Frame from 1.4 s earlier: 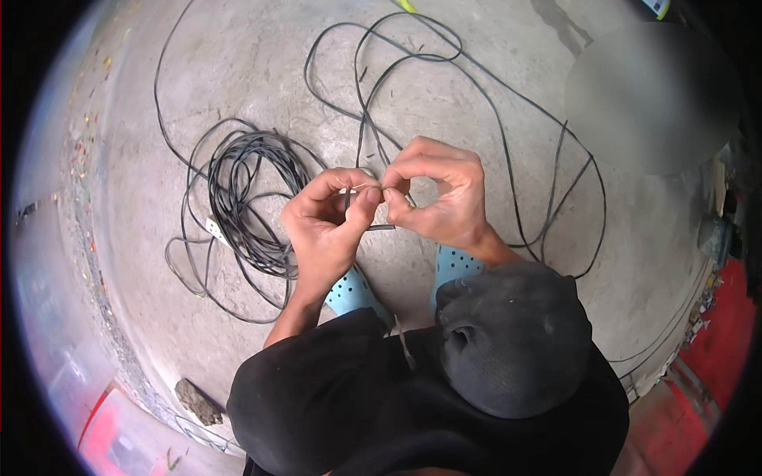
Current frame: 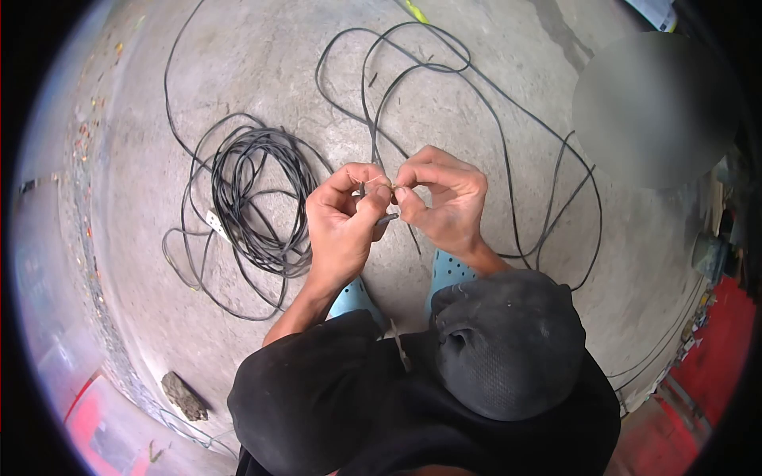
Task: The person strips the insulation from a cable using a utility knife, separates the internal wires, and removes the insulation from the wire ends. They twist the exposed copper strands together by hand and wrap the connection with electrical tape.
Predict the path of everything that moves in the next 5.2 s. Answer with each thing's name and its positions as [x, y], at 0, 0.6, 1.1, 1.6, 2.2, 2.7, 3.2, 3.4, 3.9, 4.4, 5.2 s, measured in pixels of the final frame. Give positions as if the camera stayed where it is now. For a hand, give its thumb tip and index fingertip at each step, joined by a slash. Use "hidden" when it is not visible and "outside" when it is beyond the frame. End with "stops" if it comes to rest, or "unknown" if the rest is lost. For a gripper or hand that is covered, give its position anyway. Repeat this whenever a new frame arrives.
long black two-core cable: [379, 219] [373, 205] [365, 197] [372, 268] stops
short black wire piece: [413, 237] [398, 240] [380, 243] [411, 209] [430, 209] [428, 205] hidden hidden hidden hidden [369, 221]
blue utility knife: [317, 232] [317, 232] [317, 232] [317, 232] [366, 210] [373, 200] [362, 198] [355, 195] [202, 182] [267, 161] [360, 142]
left hand: [384, 187]/[382, 183] [379, 194]/[370, 193] [378, 175]/[375, 171] [303, 208]/[305, 205] [361, 215]/[356, 210] [356, 215]/[362, 202] [353, 214]/[360, 205] [343, 213]/[351, 202] [224, 185]/[223, 176] [344, 167]/[337, 154] [381, 164]/[386, 161]
right hand: [396, 193]/[394, 181] [390, 198]/[393, 188] [387, 182]/[387, 172] [412, 152]/[408, 142] [410, 161]/[409, 151] [404, 168]/[408, 159] [396, 174]/[406, 166] [389, 177]/[399, 169] [408, 187]/[403, 179] [401, 151]/[393, 143] [398, 162]/[391, 148]

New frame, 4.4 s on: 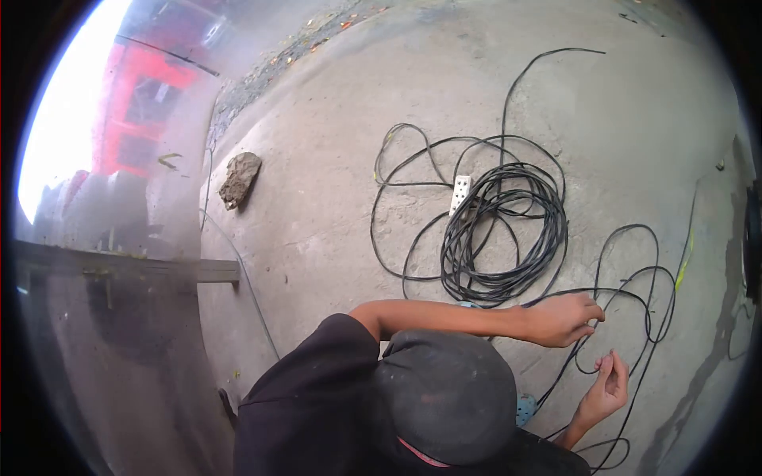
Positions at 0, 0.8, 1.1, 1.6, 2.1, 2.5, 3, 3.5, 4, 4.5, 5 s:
short black wire piece: hidden [570, 376] [584, 393] [583, 390] [586, 398] [586, 409] [584, 406] [580, 399] [585, 409] [581, 408] [582, 421]
blue utility knife: [591, 282] [591, 314] stops
left hand: [590, 330]/[595, 319] [607, 365]/[607, 365] [610, 372]/[610, 370] [606, 373]/[625, 360] [609, 358]/[612, 362] [602, 375]/[614, 377] [606, 367]/[611, 371] [606, 367]/[608, 371] [603, 375]/[608, 379] [596, 376]/[599, 378] [599, 391]/[608, 397]
right hand: [606, 360]/[609, 351] [608, 372]/[615, 364] [611, 376]/[614, 375] [611, 378]/[613, 375] [610, 379]/[610, 373] [610, 384]/[611, 377] [609, 386]/[609, 378] [606, 387]/[617, 380] [606, 396]/[618, 396] [604, 397]/[607, 397] [607, 404]/[607, 405]

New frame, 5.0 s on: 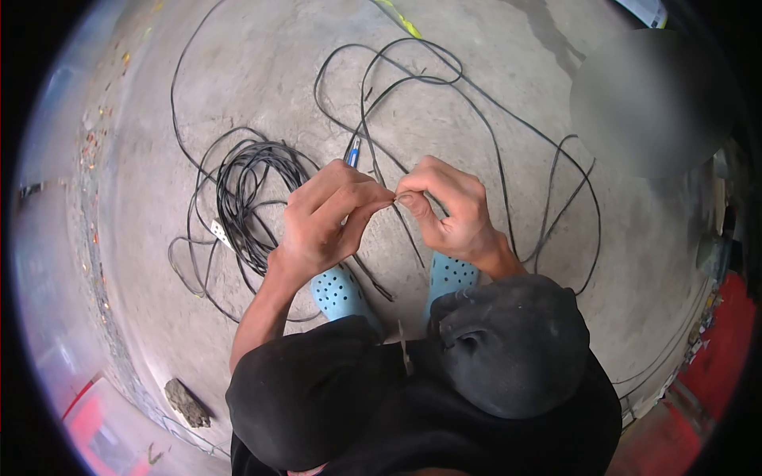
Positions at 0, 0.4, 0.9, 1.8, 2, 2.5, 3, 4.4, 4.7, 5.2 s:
long black two-core cable: [370, 276] [370, 276] [370, 276] [370, 276] [370, 276] [370, 276] [370, 276] [379, 209] stops
short black wire piece: [408, 233] [415, 233] [409, 235] [415, 228] [402, 231] [410, 238] [395, 239] [377, 244] [382, 241] [395, 236]
left hand: [382, 197]/[385, 191] [380, 197]/[377, 204] [387, 197]/[380, 213] [384, 195]/[384, 191] [385, 191]/[381, 194] [383, 199]/[386, 192] [379, 206]/[374, 207] [375, 194]/[378, 178] [380, 192]/[380, 166] [377, 194]/[382, 178]

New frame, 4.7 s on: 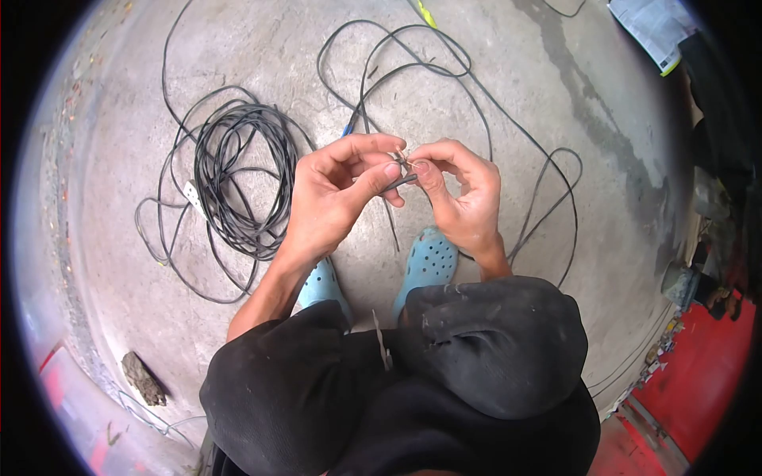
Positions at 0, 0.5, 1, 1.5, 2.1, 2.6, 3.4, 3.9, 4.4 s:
long black two-core cable: [394, 183] [392, 182] [394, 180] [388, 178] [385, 183] [396, 188] [383, 198] [383, 192] [397, 200]
short black wire piece: [391, 219] [406, 215] [389, 214] [398, 209] [392, 216] [405, 215] [400, 219] [398, 219] [445, 230]
left hand: [396, 166]/[397, 140] [393, 167]/[398, 152] [389, 165]/[394, 152] [377, 165]/[383, 151] [379, 165]/[385, 155] [391, 172]/[395, 163] [386, 177]/[392, 170] [385, 171]/[386, 165] [384, 173]/[392, 173]
right hand: [414, 162]/[413, 158] [411, 163]/[413, 159] [408, 165]/[412, 156] [408, 165]/[411, 152] [404, 175]/[406, 172] [407, 172]/[418, 167] [418, 177]/[409, 168] [427, 153]/[422, 141] [431, 186]/[433, 179]

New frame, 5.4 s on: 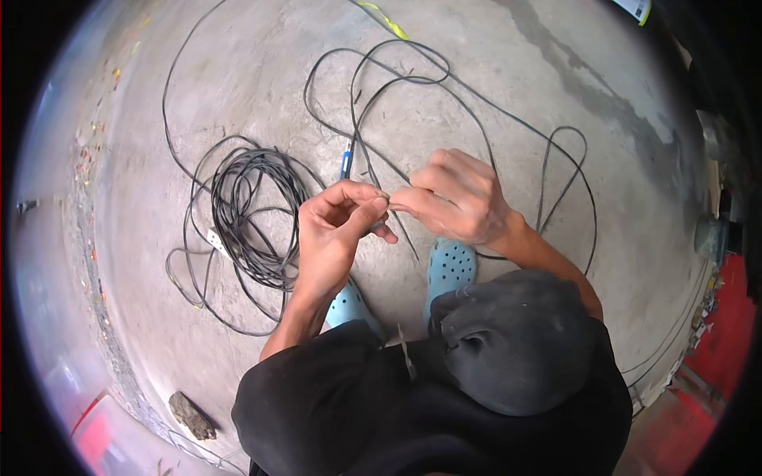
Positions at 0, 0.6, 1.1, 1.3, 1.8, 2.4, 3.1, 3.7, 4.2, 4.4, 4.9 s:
long black two-core cable: [375, 224] [369, 224] [367, 220] [367, 219] [382, 229] [373, 225] [385, 229] [381, 232] [379, 230] [381, 229] [384, 203]
short black wire piece: [405, 233] [396, 233] [388, 236] [390, 234] [395, 248] [390, 252] [403, 249] [406, 245] [398, 248] [401, 248] [403, 252]
left hand: [376, 200]/[382, 198] [373, 199]/[376, 196] [367, 197]/[371, 196] [367, 194]/[371, 195] [382, 204]/[384, 202] [375, 200]/[378, 199] [389, 205]/[389, 204] [387, 209]/[391, 210] [385, 206]/[389, 206] [385, 210]/[392, 205] [398, 209]/[387, 189]
right hand: [406, 200]/[398, 194] [413, 189]/[396, 187] [394, 199]/[391, 187] [405, 189]/[394, 184] [396, 204]/[399, 205] [418, 200]/[401, 192] [400, 199]/[417, 227] [401, 201]/[412, 199] [411, 208]/[412, 196] [408, 203]/[411, 200] [404, 192]/[416, 197]

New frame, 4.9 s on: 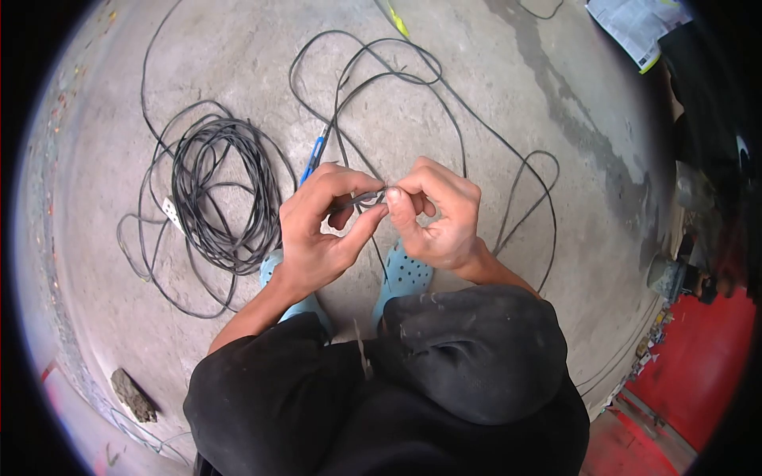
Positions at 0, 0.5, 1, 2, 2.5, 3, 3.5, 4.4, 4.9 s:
long black two-core cable: [367, 199] [337, 198] [294, 184] [302, 206] [298, 216] [296, 213] [286, 218] [283, 218] [289, 224]
short black wire piece: [379, 253] [362, 242] [348, 256] [338, 280] [363, 284] [360, 284] [346, 284] [340, 291] [335, 305]
left hand: [378, 207]/[372, 183] [344, 192]/[339, 181] [324, 202]/[308, 170] [324, 213]/[315, 190] [324, 225]/[318, 197] [327, 228]/[314, 201] [317, 221]/[296, 203] [310, 227]/[289, 209] [313, 239]/[296, 220]
right hand: [390, 190]/[403, 198] [373, 189]/[379, 182] [340, 160]/[323, 148] [355, 208]/[362, 186] [360, 201]/[373, 186] [354, 199]/[356, 206] [334, 210]/[352, 215] [337, 201]/[384, 202] [349, 190]/[336, 206]

